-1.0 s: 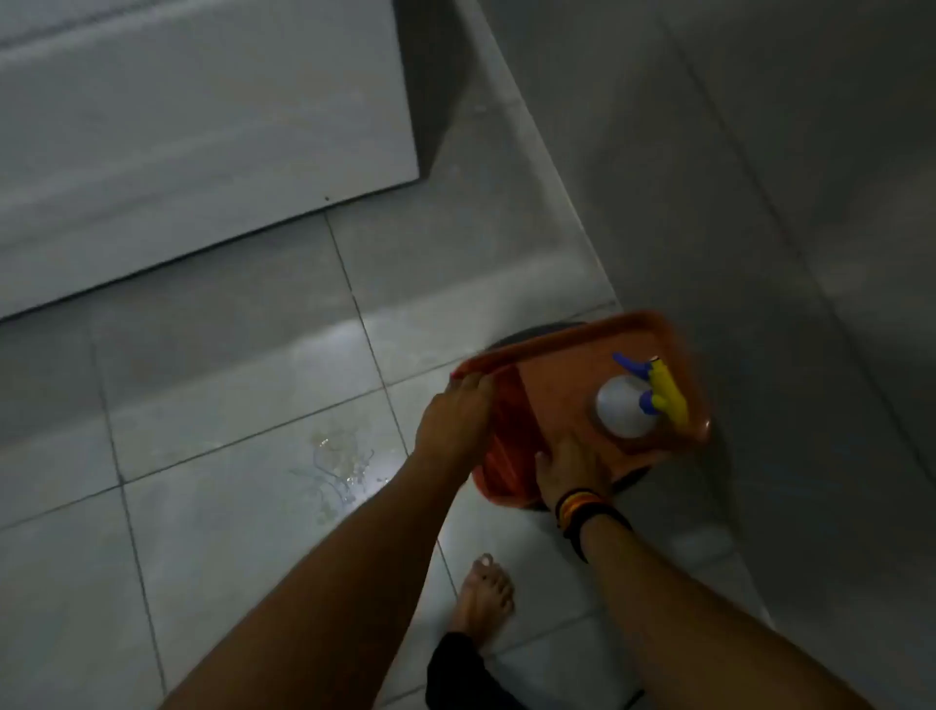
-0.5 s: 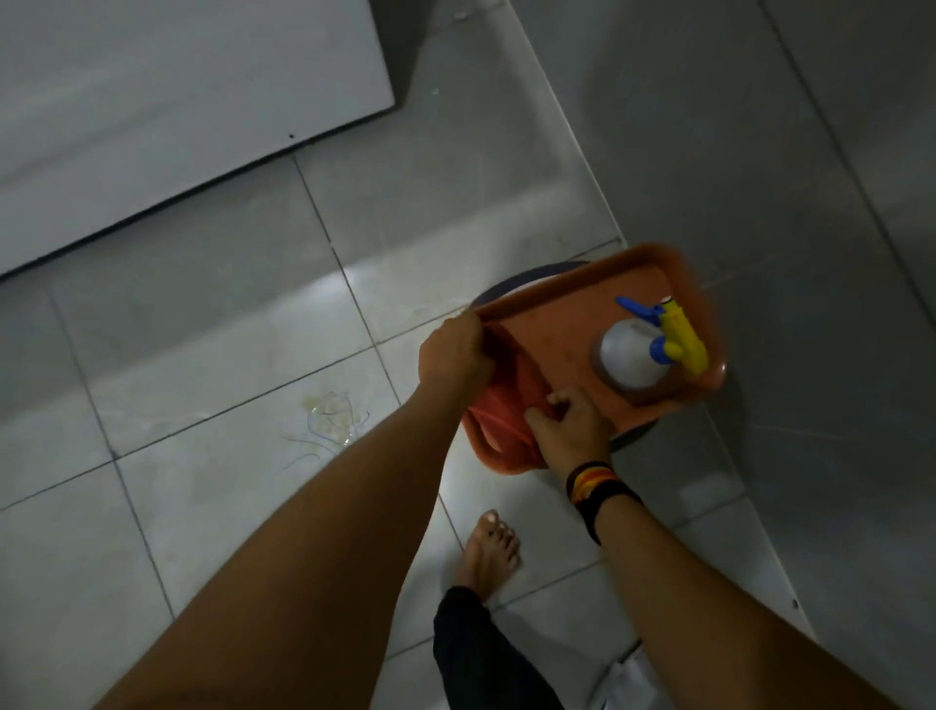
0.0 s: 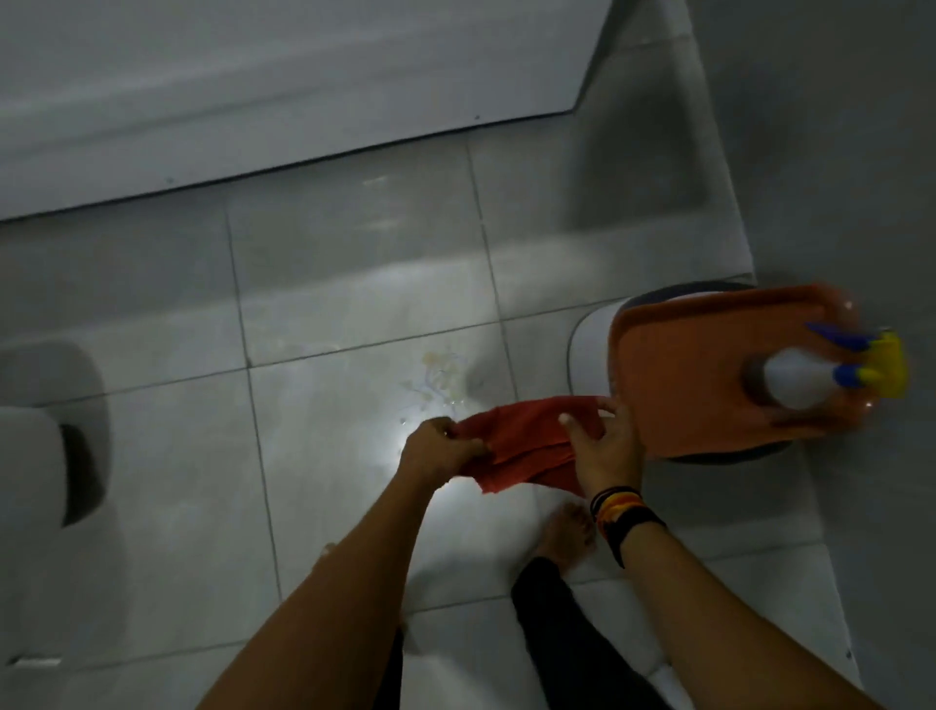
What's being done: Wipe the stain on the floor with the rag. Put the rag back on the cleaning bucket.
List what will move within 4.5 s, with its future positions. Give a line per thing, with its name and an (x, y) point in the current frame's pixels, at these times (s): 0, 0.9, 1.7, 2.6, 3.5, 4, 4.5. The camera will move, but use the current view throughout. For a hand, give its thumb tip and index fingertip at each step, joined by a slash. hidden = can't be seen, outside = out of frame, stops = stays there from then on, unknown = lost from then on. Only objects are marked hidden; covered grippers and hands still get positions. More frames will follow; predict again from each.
red cloth rag: (529, 442) (462, 437) (455, 434) (435, 379) (429, 382) (485, 515) (487, 468)
left hand: (492, 450)/(468, 449) (364, 432)/(351, 410) (371, 405)/(357, 383) (370, 399)/(357, 376) (358, 433)/(348, 407) (398, 482)/(392, 455) (449, 468)/(450, 449)
right hand: (563, 416)/(590, 403) (435, 427)/(444, 399) (435, 430)/(428, 404) (413, 367)/(418, 340) (406, 375)/(402, 350) (497, 493)/(496, 464) (476, 463)/(489, 451)

